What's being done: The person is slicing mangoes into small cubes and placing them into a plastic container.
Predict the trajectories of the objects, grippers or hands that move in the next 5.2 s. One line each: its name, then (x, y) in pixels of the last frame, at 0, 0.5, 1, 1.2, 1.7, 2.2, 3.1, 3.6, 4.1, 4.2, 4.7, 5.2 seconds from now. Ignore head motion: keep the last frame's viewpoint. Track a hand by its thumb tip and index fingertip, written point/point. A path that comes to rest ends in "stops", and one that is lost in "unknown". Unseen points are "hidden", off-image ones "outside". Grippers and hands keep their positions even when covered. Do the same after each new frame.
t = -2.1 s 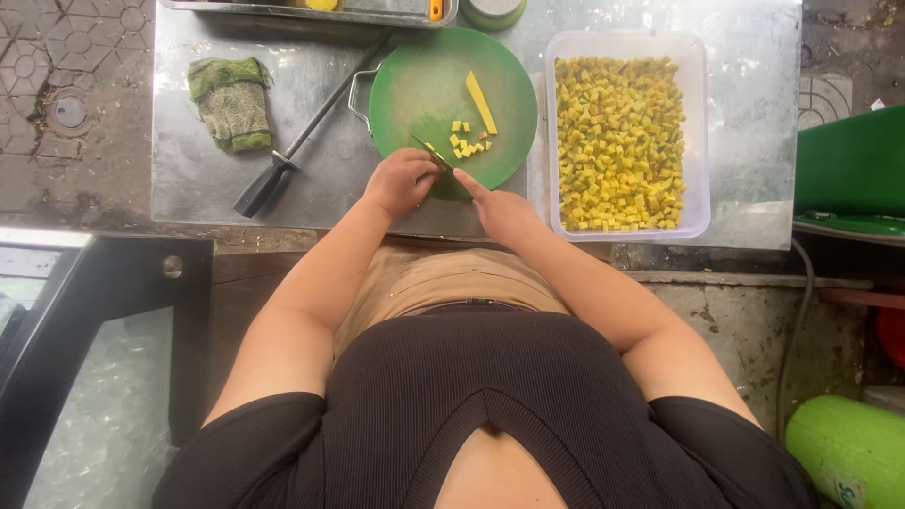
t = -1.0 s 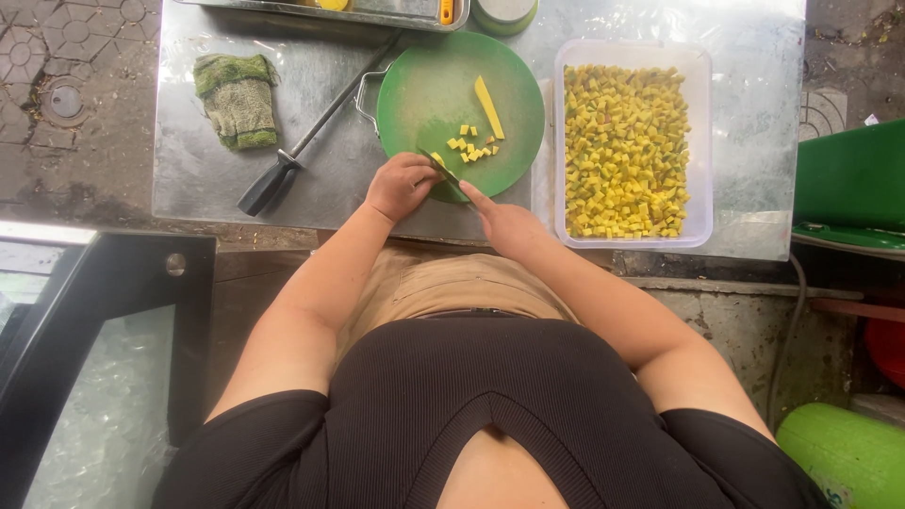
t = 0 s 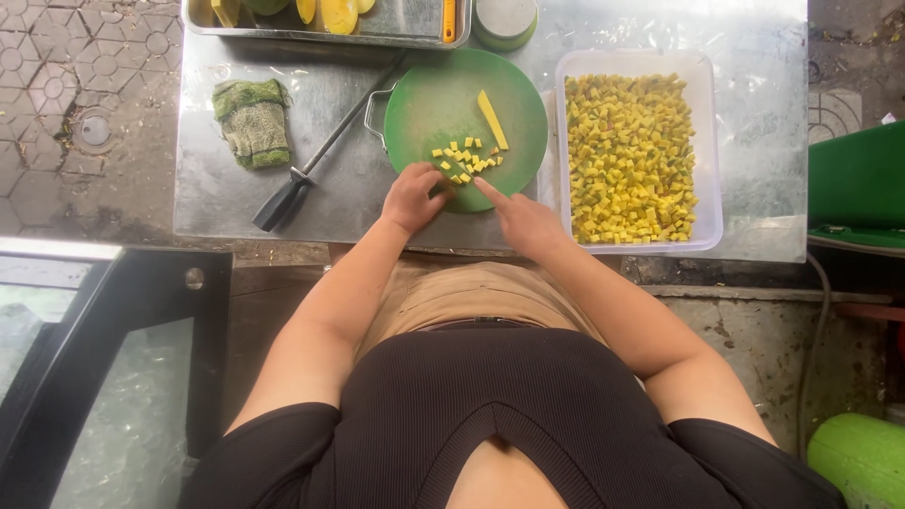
kitchen knife with black handle: (467, 184) (517, 201) (508, 192) (500, 196) (495, 190) (482, 201) (580, 194) (496, 204) (515, 212) (548, 208) (595, 223) (498, 183)
long yellow mango strip: (492, 120) (492, 120) (492, 120) (492, 120) (492, 120) (492, 120) (492, 120) (492, 120) (492, 120) (492, 120) (471, 151) (477, 162)
left hand: (449, 196)/(444, 186) (487, 209)/(478, 159) (444, 194)/(429, 141) (440, 194)/(427, 145) (495, 164)/(475, 132) (475, 151)/(481, 142) (498, 86)/(496, 81) (463, 169)/(463, 158) (479, 145)/(474, 140) (483, 131)/(486, 117) (461, 160)/(467, 151) (472, 174)/(478, 171)
right hand: (503, 214)/(479, 179) (545, 249)/(516, 217) (520, 234)/(518, 195) (519, 241)/(512, 203) (502, 220)/(507, 189) (481, 217)/(479, 184) (586, 243)/(595, 203) (509, 234)/(511, 203) (526, 244)/(528, 211) (558, 248)/(562, 212) (597, 273)/(614, 235) (527, 231)/(510, 188)

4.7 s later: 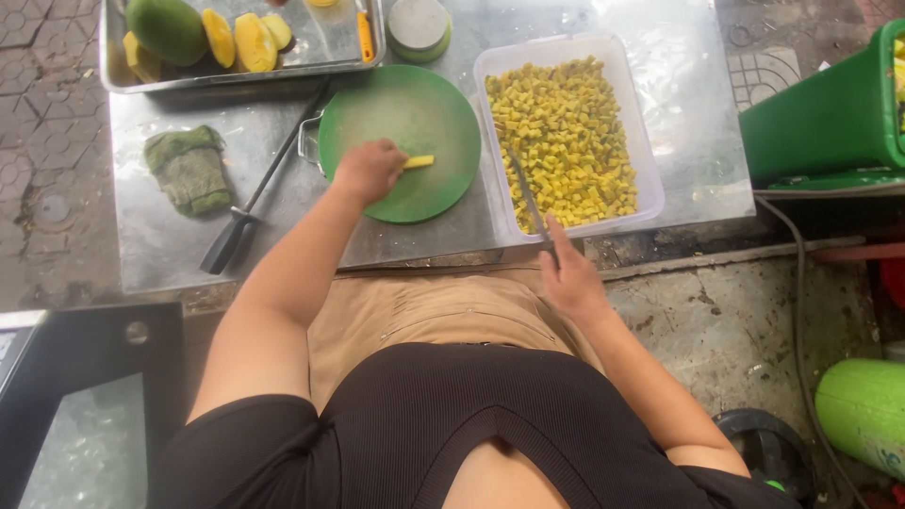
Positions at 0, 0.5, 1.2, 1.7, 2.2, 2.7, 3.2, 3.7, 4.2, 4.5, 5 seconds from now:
kitchen knife with black handle: (533, 209) (437, 188) (436, 189) (428, 182) (422, 187) (419, 186) (416, 196) (413, 196) (452, 181) (484, 206) (433, 206)
long yellow mango strip: (410, 163) (418, 172) (410, 180) (404, 184) (397, 185) (395, 190) (395, 189) (389, 184) hidden hidden hidden
left hand: (401, 173)/(406, 164) (415, 184)/(421, 180) (407, 186)/(411, 181) (397, 200)/(389, 180) (393, 195)/(387, 186) (390, 195)/(386, 189) (391, 195)/(389, 190) (387, 192)/(387, 186) (432, 193)/(420, 162) (436, 202)/(419, 156) (422, 168)/(411, 146)
right hand: (545, 257)/(552, 217) (475, 228)/(451, 191) (469, 217)/(445, 179) (465, 218)/(441, 181) (464, 220)/(435, 186) (460, 218)/(434, 183) (458, 229)/(431, 193) (451, 224)/(427, 189) (480, 219)/(446, 193) (492, 233)/(481, 198) (435, 222)/(435, 190)

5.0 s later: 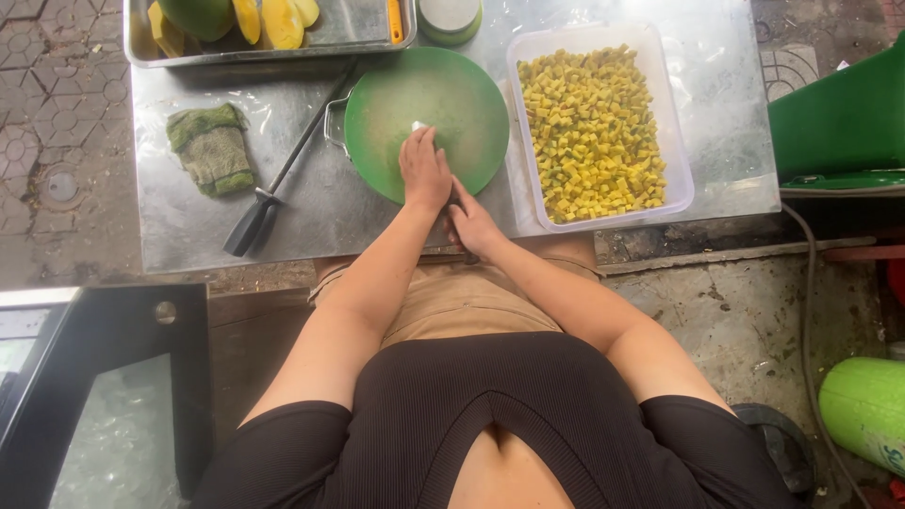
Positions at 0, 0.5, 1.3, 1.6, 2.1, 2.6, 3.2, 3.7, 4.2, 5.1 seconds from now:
kitchen knife with black handle: (450, 192) (605, 155) (591, 206) (583, 201) (589, 199) (507, 177) (476, 136) (476, 136) (478, 157) (466, 152)
whole green mango: (197, 11) (197, 11) (197, 11) (197, 11) outside outside (414, 116) (426, 157) (419, 157) (421, 148)
small pile of mango cubes: (427, 153) (616, 88) hidden hidden hidden hidden hidden hidden hidden hidden
round green cutting board: (427, 127) (427, 127) (427, 127) (427, 127) (427, 127) (427, 127) (427, 127) (436, 155) (436, 166) (436, 166)
left hand: (441, 153)/(431, 129) (605, 85)/(611, 70) (242, 69)/(200, 43) (212, 29)/outside (222, 11)/outside outside (422, 118)/(398, 93) (427, 159)/(407, 131) (400, 143)/(400, 122) (439, 184)/(399, 111)
right hand: (451, 209)/(453, 176) (591, 197)/(618, 161) (603, 256)/(600, 221) (585, 267)/(587, 228) (581, 262)/(592, 227) (511, 228)/(521, 185) (530, 196)/(541, 151) (547, 201)/(550, 158) (497, 212)/(505, 172) (492, 188)/(504, 185)

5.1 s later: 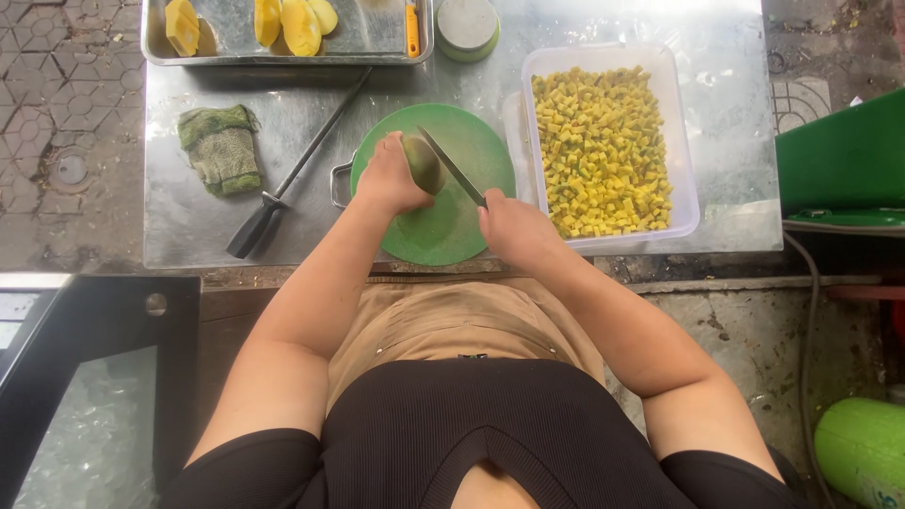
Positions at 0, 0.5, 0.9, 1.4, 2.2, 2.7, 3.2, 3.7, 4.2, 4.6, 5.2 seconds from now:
kitchen knife with black handle: (458, 174) (442, 156) (440, 149) (444, 159) (437, 170) (460, 124) (424, 87) (381, 4) (515, 208) (532, 217) (525, 235)
whole green mango: (414, 167) (411, 164) (418, 164) (415, 165) (415, 171) (410, 176) (396, 183) (395, 182) (423, 198) (430, 204) (434, 200)
round mango end slice: hidden hidden hidden hidden (433, 157) (469, 144) (410, 80) (349, 14) stops
left hand: (430, 204)/(393, 131) (427, 206)/(391, 133) (432, 199)/(393, 131) (429, 204)/(393, 135) (424, 209)/(396, 138) (423, 213)/(388, 144) (421, 210)/(385, 146) (431, 215)/(393, 146) (436, 227)/(415, 160) (442, 227)/(414, 162) (438, 217)/(404, 156)
right hand: (483, 212)/(495, 209) (461, 189)/(476, 191) (453, 180)/(467, 182) (460, 187)/(476, 189) (450, 200)/(464, 202) (467, 178)/(483, 163) (439, 136)/(457, 128) (386, 79)/(406, 73) (533, 253)/(515, 257) (552, 272)/(531, 273) (549, 296)/(541, 287)

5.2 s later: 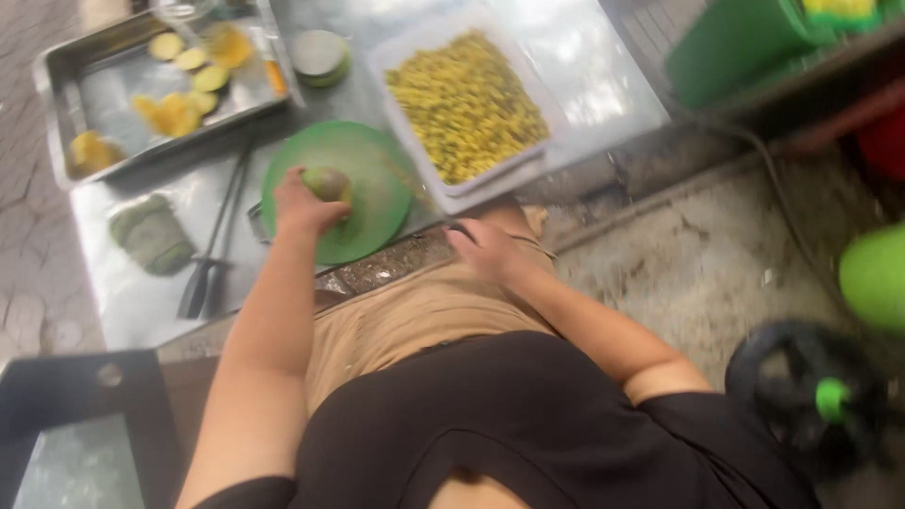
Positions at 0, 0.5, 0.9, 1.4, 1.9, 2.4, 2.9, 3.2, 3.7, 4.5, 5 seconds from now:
kitchen knife with black handle: (421, 195) (411, 179) (420, 182) (411, 199) (419, 190) (423, 183) (406, 172) (374, 151) (362, 195) (353, 190) (347, 196)
whole green mango: (324, 189) (336, 185) (350, 183) (343, 197) (346, 191) (338, 192) (346, 204) (332, 192) (303, 165) (293, 173) (276, 173)
left hand: (345, 211)/(297, 169) (359, 211)/(313, 168) (373, 206)/(323, 160) (362, 218)/(318, 172) (367, 215)/(321, 169) (359, 218)/(315, 174) (368, 229)/(323, 189) (337, 201)/(312, 183) (305, 188)/(270, 140) (308, 187)/(258, 154) (303, 193)/(231, 152)
right hand: (452, 235)/(448, 233) (441, 218)/(440, 221) (448, 226)/(447, 218) (439, 247)/(434, 242) (448, 228)/(439, 232) (450, 219)/(441, 225) (432, 200)/(422, 215) (406, 186)/(407, 199) (412, 207)/(416, 228) (397, 210)/(416, 217) (387, 212)/(405, 220)

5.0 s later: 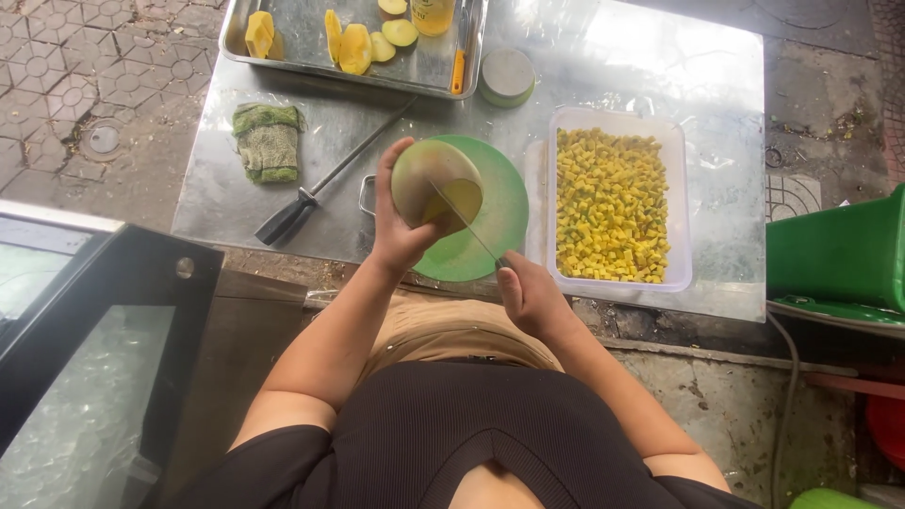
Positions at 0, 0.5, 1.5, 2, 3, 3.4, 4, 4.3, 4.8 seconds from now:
kitchen knife with black handle: (470, 228) (456, 226) (467, 215) (469, 209) (480, 176) (479, 197) (490, 203) (464, 208) (458, 200)
whole green mango: (436, 187) (432, 193) (432, 186) (451, 192) (459, 192) (456, 189) (461, 185) (450, 184) (443, 174)
left hand: (450, 221)/(406, 142) (440, 222)/(409, 148) (423, 190)/(426, 159) (453, 191)/(424, 170) (464, 193)/(443, 168) (459, 187)/(441, 166) (467, 184)/(452, 161) (451, 174)/(432, 158) (439, 166)/(416, 158)
right hand: (501, 269)/(505, 278) (487, 264)/(494, 274) (484, 243)/(490, 249) (480, 240)/(487, 262) (513, 191)/(528, 205) (485, 209)/(504, 218) (491, 214)/(508, 226) (468, 241)/(481, 238) (470, 235)/(481, 227)

